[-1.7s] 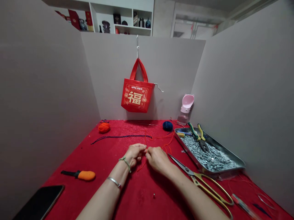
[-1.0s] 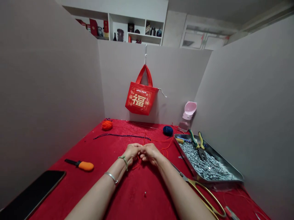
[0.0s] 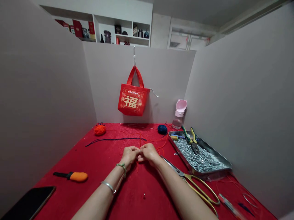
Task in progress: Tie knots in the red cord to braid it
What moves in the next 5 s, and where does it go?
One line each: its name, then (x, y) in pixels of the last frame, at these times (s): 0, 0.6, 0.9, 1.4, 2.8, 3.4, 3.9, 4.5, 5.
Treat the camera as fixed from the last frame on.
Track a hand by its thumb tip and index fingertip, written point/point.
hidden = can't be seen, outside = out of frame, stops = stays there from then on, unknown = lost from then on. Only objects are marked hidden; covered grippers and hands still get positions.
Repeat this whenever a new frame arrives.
right hand: (140, 153)/(140, 152) (141, 149)/(139, 152) (141, 151)/(140, 152) (139, 149)/(142, 150) (142, 153)/(144, 155) (145, 153)/(147, 156) (139, 175)/(140, 174) (140, 152)/(140, 152) (142, 152)/(142, 152)

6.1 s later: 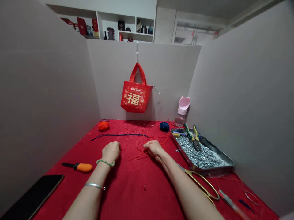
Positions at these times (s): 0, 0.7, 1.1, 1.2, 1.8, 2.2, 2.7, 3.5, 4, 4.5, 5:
left hand: (119, 148)/(121, 149) (142, 146)/(143, 150) (141, 145)/(142, 146) (142, 146)/(143, 143) (141, 147)/(143, 148) (140, 148)/(142, 146) (144, 146)/(142, 148) (144, 145)/(142, 146) (143, 144)/(142, 146) (142, 148)/(142, 150) (140, 151)/(144, 149)
right hand: (144, 146)/(147, 147) (143, 147)/(146, 148) (143, 146)/(146, 148) (143, 146)/(146, 148) (142, 149)/(145, 150) (145, 151)/(146, 152) (145, 152)/(146, 152) (147, 151)/(145, 151) (145, 144)/(145, 146) (144, 147)/(143, 150) (142, 146)/(144, 149)

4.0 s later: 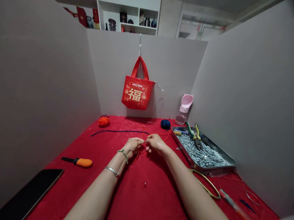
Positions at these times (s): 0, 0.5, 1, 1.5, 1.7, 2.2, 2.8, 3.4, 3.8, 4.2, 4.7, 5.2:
left hand: (144, 141)/(143, 142) (143, 145)/(142, 147) (141, 147)/(144, 146) (123, 150)/(124, 152) (122, 141)/(124, 140) (140, 147)/(143, 146) (142, 143)/(143, 145) (144, 144)/(143, 145) (143, 142)/(141, 143) (142, 142)/(141, 143) (141, 144)/(141, 146) (141, 146)/(142, 147)
right hand: (146, 141)/(146, 143) (145, 144)/(144, 147) (143, 143)/(144, 145) (143, 143)/(147, 146) (142, 144)/(146, 147) (141, 145)/(145, 146) (144, 148)/(146, 149) (148, 146)/(149, 149) (143, 155)/(145, 158) (140, 145)/(139, 145) (141, 146)/(143, 146) (143, 145)/(145, 145)

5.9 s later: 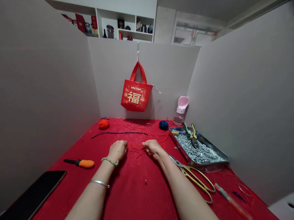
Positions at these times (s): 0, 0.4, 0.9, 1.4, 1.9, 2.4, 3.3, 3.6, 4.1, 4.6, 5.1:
left hand: (126, 147)/(126, 148) (140, 145)/(142, 138) (139, 146)/(141, 142) (142, 144)/(142, 146) (144, 143)/(143, 145) (144, 141)/(143, 142) (144, 144)/(142, 145) (141, 145)/(141, 147) (141, 149)/(143, 150) (120, 148)/(121, 150) (144, 146)/(145, 145)
right hand: (143, 144)/(147, 145) (143, 144)/(146, 146) (142, 146)/(145, 147) (143, 148)/(145, 148) (149, 147)/(151, 149) (146, 151)/(147, 151) (143, 145)/(142, 149) (143, 146)/(141, 148) (143, 144)/(145, 145) stops

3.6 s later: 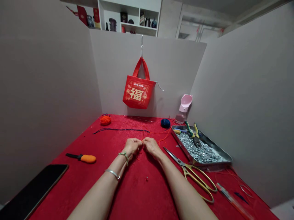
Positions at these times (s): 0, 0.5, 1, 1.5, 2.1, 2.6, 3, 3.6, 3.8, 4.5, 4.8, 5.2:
left hand: (143, 143)/(142, 144) (143, 146)/(145, 148) (122, 145)/(123, 147) (145, 143)/(146, 143) (146, 141)/(145, 143) (146, 140)/(144, 142) (147, 140)/(145, 141) (145, 143)/(144, 144) (144, 143)/(144, 145) (140, 147)/(140, 150) (127, 141)/(129, 140) (146, 144)/(146, 136)
right hand: (144, 143)/(142, 145) (144, 142)/(146, 143) (145, 142)/(148, 144) (145, 141)/(148, 143) (146, 144)/(149, 146) (146, 157)/(146, 159) (151, 140)/(151, 141) (145, 145)/(147, 144) (145, 145)/(146, 143) (145, 142)/(149, 143) stops

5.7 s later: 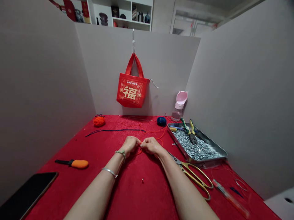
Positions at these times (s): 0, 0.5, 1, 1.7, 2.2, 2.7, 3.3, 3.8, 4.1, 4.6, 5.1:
left hand: (139, 143)/(140, 144) (142, 142)/(141, 143) (140, 141)/(139, 141) (140, 143)/(139, 145) (139, 144)/(139, 146) (137, 147)/(137, 151) (134, 144)/(136, 142) (140, 145)/(140, 137) (137, 146)/(139, 142) stops
right hand: (141, 145)/(144, 146) (145, 145)/(148, 147) (142, 157)/(145, 158) (140, 144)/(139, 146) (141, 144)/(141, 144) (140, 142)/(144, 144) (140, 142)/(143, 145) (139, 142)/(143, 145) (139, 145)/(143, 147) (142, 146)/(144, 147) (141, 159)/(142, 161)

